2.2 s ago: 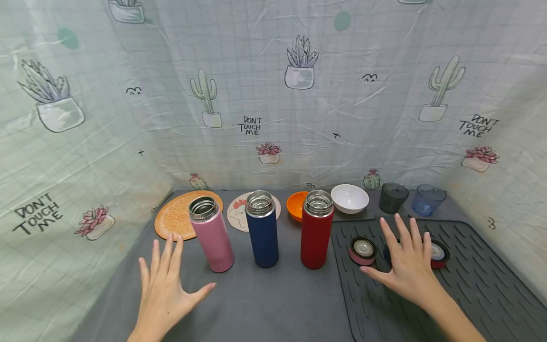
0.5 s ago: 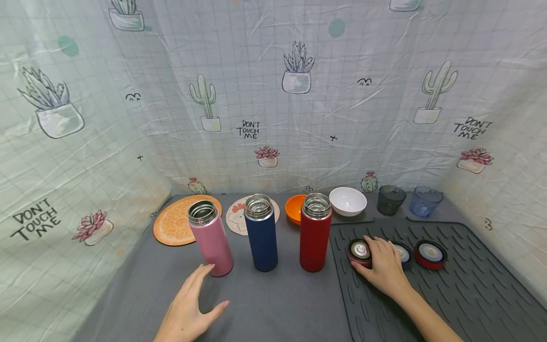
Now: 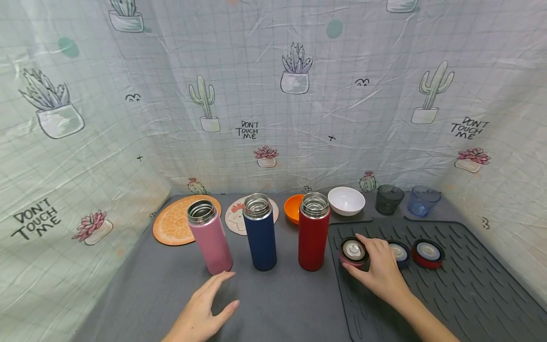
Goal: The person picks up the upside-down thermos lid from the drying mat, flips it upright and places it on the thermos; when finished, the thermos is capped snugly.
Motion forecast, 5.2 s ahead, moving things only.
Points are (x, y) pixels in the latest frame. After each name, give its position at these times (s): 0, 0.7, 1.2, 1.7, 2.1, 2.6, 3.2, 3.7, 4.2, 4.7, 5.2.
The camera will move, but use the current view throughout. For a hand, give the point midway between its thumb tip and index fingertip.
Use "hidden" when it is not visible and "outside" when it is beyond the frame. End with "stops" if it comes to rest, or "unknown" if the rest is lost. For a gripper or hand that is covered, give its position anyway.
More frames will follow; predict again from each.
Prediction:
pink thermos lid: (354, 253) (334, 263) (308, 270) (294, 275) (293, 276) (287, 263) (287, 257) (298, 268) (299, 268) (300, 260) (285, 254)
left hand: (237, 288) (269, 273) (296, 269) (294, 271) (293, 274) (286, 263) (285, 260) (294, 271) (296, 272) (259, 246) (193, 218)
right hand: (349, 251) (326, 262) (301, 271) (288, 277) (287, 279) (291, 271) (292, 271) (294, 267) (294, 269) (295, 262) (280, 256)

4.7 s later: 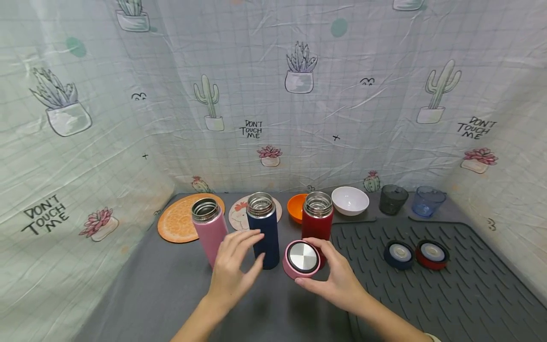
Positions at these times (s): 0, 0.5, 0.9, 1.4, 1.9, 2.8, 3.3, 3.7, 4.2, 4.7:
pink thermos lid: (303, 259) (287, 253) (263, 249) (227, 229) (203, 209) stops
left hand: (261, 245) (197, 216) (192, 215) (199, 219) (202, 224) (200, 220) stops
right hand: (297, 261) (283, 255) (258, 250) (223, 229) (198, 208) (199, 204) (199, 205) (206, 200) stops

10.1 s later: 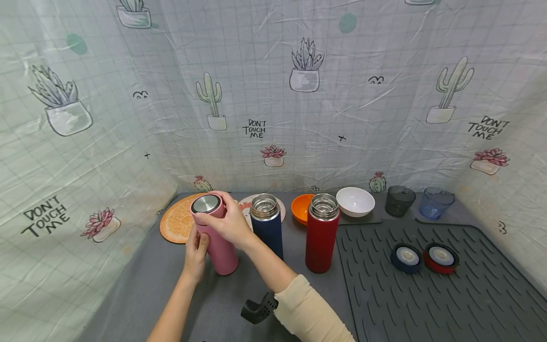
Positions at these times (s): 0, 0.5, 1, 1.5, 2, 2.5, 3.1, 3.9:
left hand: (203, 222) (203, 221) (203, 221) (204, 222) (205, 222) (204, 221) (203, 220) (183, 250)
right hand: (201, 204) (201, 205) (203, 205) (203, 206) (203, 206) (204, 205) (204, 204) (236, 248)

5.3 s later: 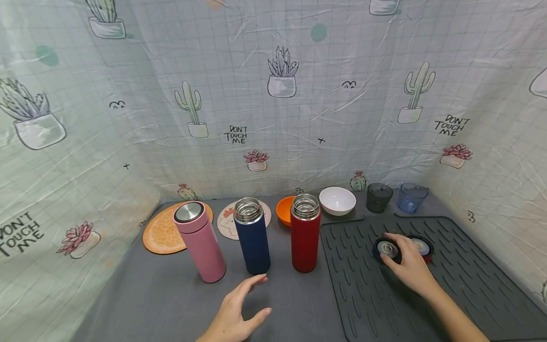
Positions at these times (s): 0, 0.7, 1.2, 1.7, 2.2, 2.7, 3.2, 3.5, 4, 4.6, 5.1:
navy blue thermos lid: (387, 250) (385, 251) (378, 256) (354, 257) (320, 270) (291, 285) (282, 281) (280, 271) (286, 275) (286, 272) (265, 241)
left hand: (267, 292) (267, 293) (267, 294) (268, 289) (286, 280) (291, 281) (284, 277) (282, 271) (286, 275) (282, 272) (244, 227)
right hand: (383, 246) (382, 250) (375, 251) (348, 256) (313, 271) (283, 286) (280, 281) (285, 270) (284, 270) (283, 270) (263, 238)

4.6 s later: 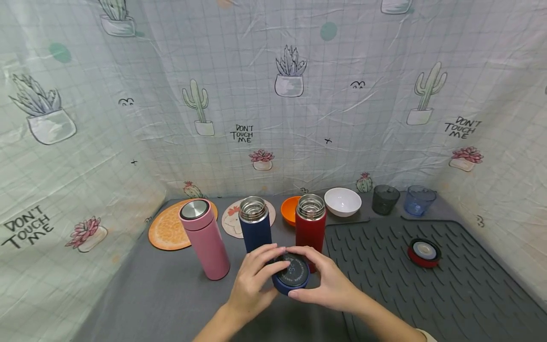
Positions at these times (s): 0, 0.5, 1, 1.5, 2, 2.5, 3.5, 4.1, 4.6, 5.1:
navy blue thermos lid: (291, 273) (271, 241) (251, 207) stops
left hand: (287, 272) (249, 226) (253, 224) stops
right hand: (287, 270) (268, 238) (250, 206) (250, 200) stops

